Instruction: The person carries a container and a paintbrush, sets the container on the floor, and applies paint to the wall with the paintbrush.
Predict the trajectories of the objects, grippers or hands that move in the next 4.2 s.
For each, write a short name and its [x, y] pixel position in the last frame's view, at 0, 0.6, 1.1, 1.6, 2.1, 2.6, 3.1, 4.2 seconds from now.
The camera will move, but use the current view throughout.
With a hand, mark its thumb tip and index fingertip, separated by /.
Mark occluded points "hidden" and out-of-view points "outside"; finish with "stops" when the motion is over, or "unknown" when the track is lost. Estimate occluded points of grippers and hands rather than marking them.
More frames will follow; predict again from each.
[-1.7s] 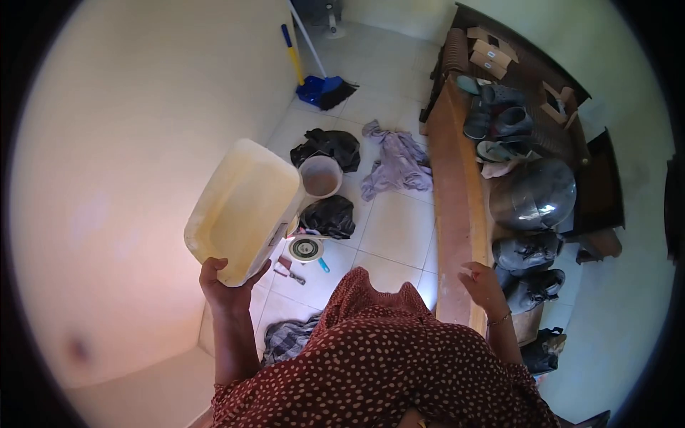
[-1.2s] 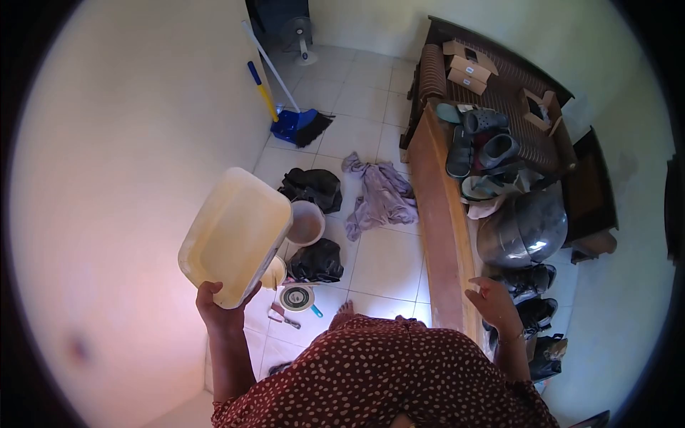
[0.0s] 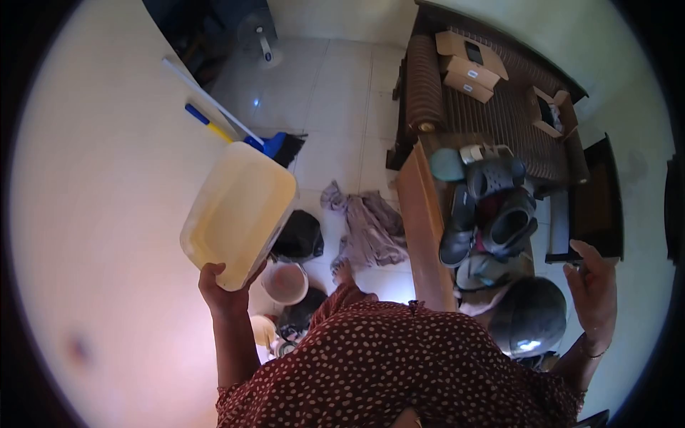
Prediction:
rectangular plastic paint container: [238, 214] [253, 123] [271, 88] [266, 51] [256, 37] [289, 10] outside outside
paintbrush with red handle: hidden [558, 170] [519, 97] [475, 43] [444, 33] [450, 26] [454, 8] outside
left hand: [218, 263]/[225, 237] [227, 151]/[238, 142] [248, 109]/[257, 108] [241, 63]/[250, 66] [235, 44]/[244, 49] [271, 13]/[277, 19] outside outside
right hand: [570, 274]/[576, 247] [547, 173]/[549, 154] [542, 129]/[542, 115] [465, 44]/[470, 38] [438, 34]/[443, 31] [449, 28]/[451, 26] [454, 8]/[452, 6] outside

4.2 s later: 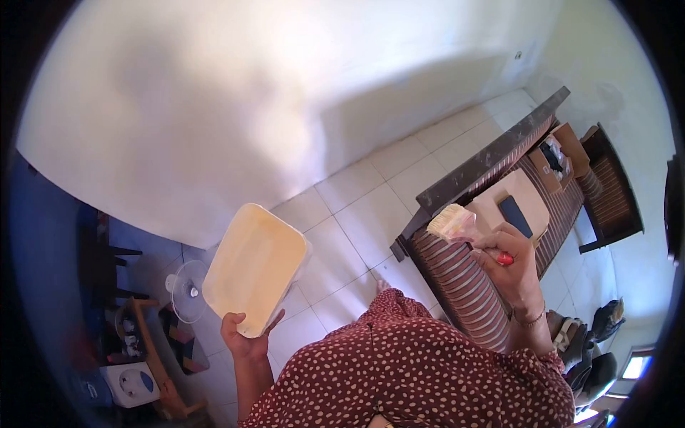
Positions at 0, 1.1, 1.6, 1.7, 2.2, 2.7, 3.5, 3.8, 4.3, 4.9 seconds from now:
rectangular plastic paint container: [255, 269] [239, 200] [252, 211] [255, 207] [286, 192] [292, 151] [325, 168] [339, 170] [378, 184] [397, 146]
paintbrush with red handle: [467, 232] [378, 174] [375, 197] [377, 195] [395, 201] [399, 189] [411, 196] [421, 202] [447, 221] [453, 193]
left hand: [238, 313]/[244, 285] [213, 228]/[229, 213] [223, 237]/[238, 222] [227, 232]/[241, 217] [261, 212]/[275, 201] [260, 169]/[274, 161] [298, 181]/[307, 174] [311, 182]/[321, 175] [358, 194]/[361, 186] [377, 146]/[381, 147]
right hand: [478, 256]/[480, 246] [379, 183]/[383, 177] [377, 203]/[378, 198] [379, 199]/[380, 196] [397, 199]/[400, 202] [400, 188]/[405, 192] [411, 196]/[415, 199] [421, 202]/[426, 205] [448, 222]/[450, 224] [455, 194]/[456, 197]

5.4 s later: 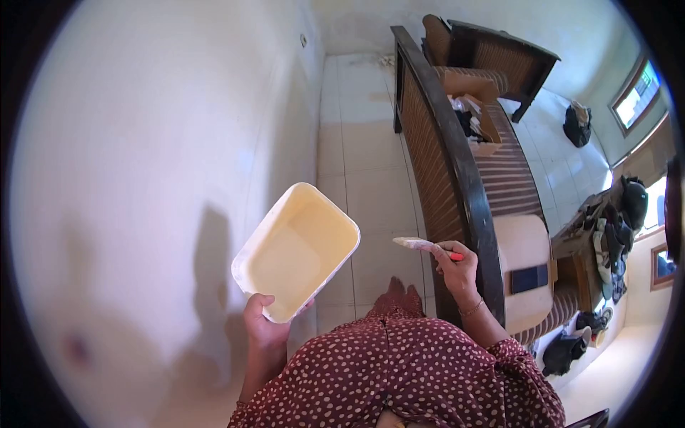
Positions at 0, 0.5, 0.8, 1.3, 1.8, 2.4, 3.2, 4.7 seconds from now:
rectangular plastic paint container: [295, 251] [299, 195] [305, 123] [323, 61] [330, 42] [337, 14] [348, 20] [343, 17]
paintbrush with red handle: [426, 247] [423, 179] [428, 138] [416, 76] [404, 55] [385, 40] [391, 56] [411, 48]
left hand: [266, 295]/[278, 266] [274, 233]/[285, 214] [280, 152]/[293, 140] [301, 73]/[310, 73] [315, 47]/[320, 52] [320, 18]/[328, 21] [334, 19]/[335, 25] [329, 18]/[334, 24]
right hand: [434, 248]/[436, 250] [431, 185]/[434, 182] [435, 139]/[438, 140] [425, 81]/[426, 80] [409, 56]/[409, 57] [387, 39]/[387, 43] [390, 55]/[391, 59] [410, 48]/[412, 50]

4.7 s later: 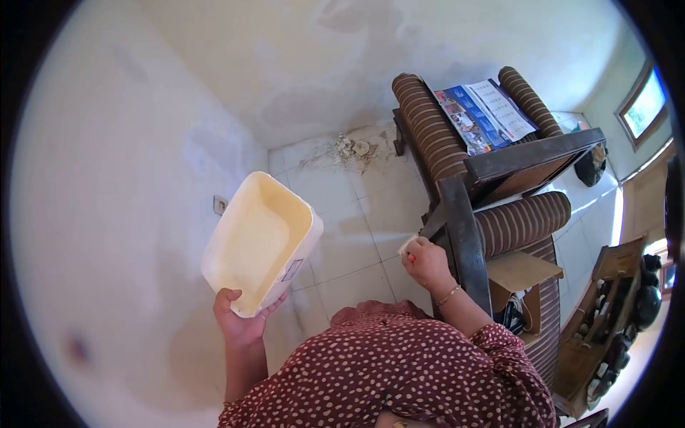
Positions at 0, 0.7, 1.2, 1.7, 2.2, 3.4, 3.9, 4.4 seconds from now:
rectangular plastic paint container: [262, 243] [257, 183] [228, 160] [224, 139] [245, 101] [249, 84] [265, 78] [256, 91]
paintbrush with red handle: [409, 249] [409, 246] [363, 174] [340, 99] [367, 72] [334, 57] [316, 48] [290, 57]
left hand: [234, 290]/[249, 262] [224, 217]/[243, 199] [197, 186]/[217, 176] [199, 162]/[215, 158] [221, 116]/[237, 116] [223, 98]/[234, 98] [239, 89]/[252, 93] [230, 103]/[241, 103]
right hand: [407, 254]/[411, 254] [409, 251]/[412, 250] [366, 176]/[367, 175] [343, 103]/[346, 101] [371, 69]/[377, 72] [335, 53]/[338, 53] [308, 48]/[313, 55] [277, 55]/[280, 68]

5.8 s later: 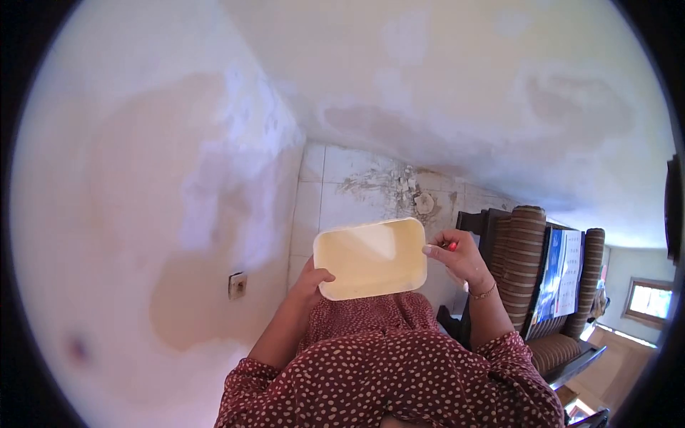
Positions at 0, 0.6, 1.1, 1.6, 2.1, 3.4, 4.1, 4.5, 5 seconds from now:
rectangular plastic paint container: [369, 258] [373, 234] [357, 214] [349, 224] [354, 201] [345, 204] [342, 218] stops
paintbrush with red handle: [454, 257] [490, 217] [436, 191] [400, 174] [402, 188] [423, 189] [430, 172] stops
left hand: [331, 276]/[340, 247] [341, 250]/[347, 231] [330, 225]/[334, 209] [325, 235]/[328, 221] [333, 208]/[339, 200] [326, 210]/[334, 205] [323, 228]/[329, 222] stops
right hand: [427, 251]/[432, 249] [483, 209]/[482, 204] [429, 207]/[427, 202] [397, 177]/[398, 175] [399, 189]/[400, 188] [402, 174]/[411, 161] [413, 153]/[420, 137] [410, 150]/[418, 133] [405, 151]/[415, 135]

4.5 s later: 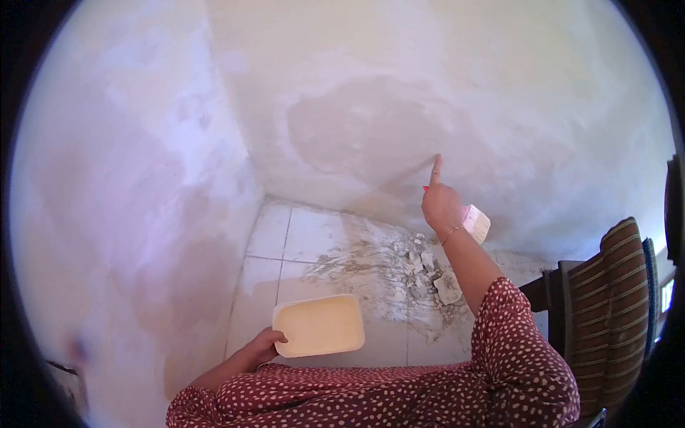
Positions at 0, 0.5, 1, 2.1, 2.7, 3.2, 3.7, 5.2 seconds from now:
rectangular plastic paint container: [318, 325] [319, 326] [321, 305] [319, 285] [311, 275] [299, 266] [310, 291] [319, 312]
paintbrush with red handle: [467, 218] [469, 218] [359, 280] [359, 252] [361, 263] [341, 284] [386, 179] [396, 148]
left hand: [285, 339]/[296, 330] [286, 339]/[296, 329] [288, 320]/[297, 309] [286, 307]/[298, 290] [278, 300]/[290, 281] [270, 295]/[283, 279] [278, 315]/[284, 296] [289, 328]/[292, 315]
right hand: [432, 192]/[443, 157] [428, 187]/[441, 157] [375, 277]/[379, 272] [400, 228]/[385, 243] [410, 249]/[401, 254] [364, 328]/[352, 304] [389, 190]/[384, 171] [402, 168]/[394, 163]

